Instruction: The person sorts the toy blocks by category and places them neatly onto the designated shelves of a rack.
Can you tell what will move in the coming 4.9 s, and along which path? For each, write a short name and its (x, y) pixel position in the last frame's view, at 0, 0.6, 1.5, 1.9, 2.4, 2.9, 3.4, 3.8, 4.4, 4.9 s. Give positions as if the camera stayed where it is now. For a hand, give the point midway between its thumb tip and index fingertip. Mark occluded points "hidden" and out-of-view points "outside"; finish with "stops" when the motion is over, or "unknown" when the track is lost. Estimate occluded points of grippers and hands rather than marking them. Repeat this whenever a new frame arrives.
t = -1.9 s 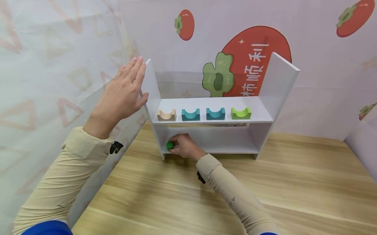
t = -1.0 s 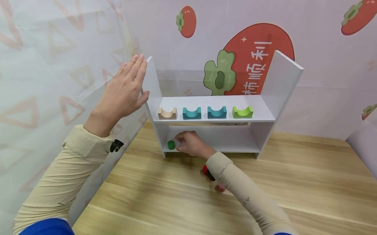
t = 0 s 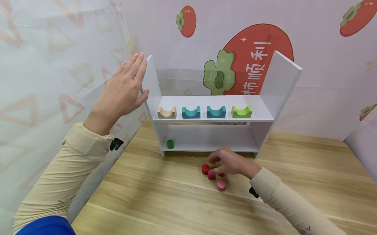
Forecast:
magenta cylinder block: (211, 175) (211, 174) (207, 165) (200, 155) (187, 146) (182, 144) stops
right hand: (209, 169) (211, 177) (208, 169) (200, 158) (187, 148) (181, 146) (182, 144) (191, 143) (202, 161) (205, 170)

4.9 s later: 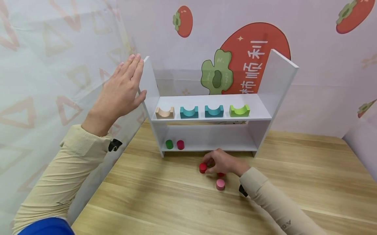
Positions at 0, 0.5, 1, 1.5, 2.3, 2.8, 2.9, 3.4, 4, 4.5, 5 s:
red cylinder block: (203, 168) (203, 168) (201, 166) (198, 151) (195, 144) stops
right hand: (204, 170) (203, 171) (202, 168) (198, 154) (194, 146) (193, 146) (193, 146) (195, 144) (206, 149) (217, 161) (222, 170)

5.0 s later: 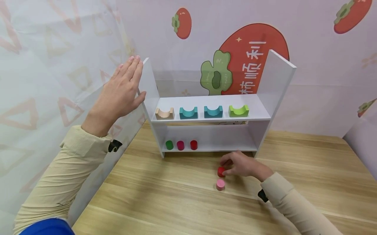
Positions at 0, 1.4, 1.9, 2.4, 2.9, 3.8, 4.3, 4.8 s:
red cylinder block: (221, 172) (218, 162) (210, 151) (207, 145) stops
right hand: (222, 170) (217, 165) (208, 154) (205, 147) (207, 146) (218, 152) (222, 173) (220, 185)

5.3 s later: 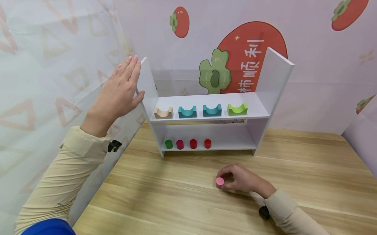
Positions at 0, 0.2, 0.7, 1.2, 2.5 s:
light pink cylinder block: (220, 183) (220, 181) (220, 166) (220, 152) (223, 143)
right hand: (220, 185) (220, 184) (220, 168) (219, 155) (223, 146)

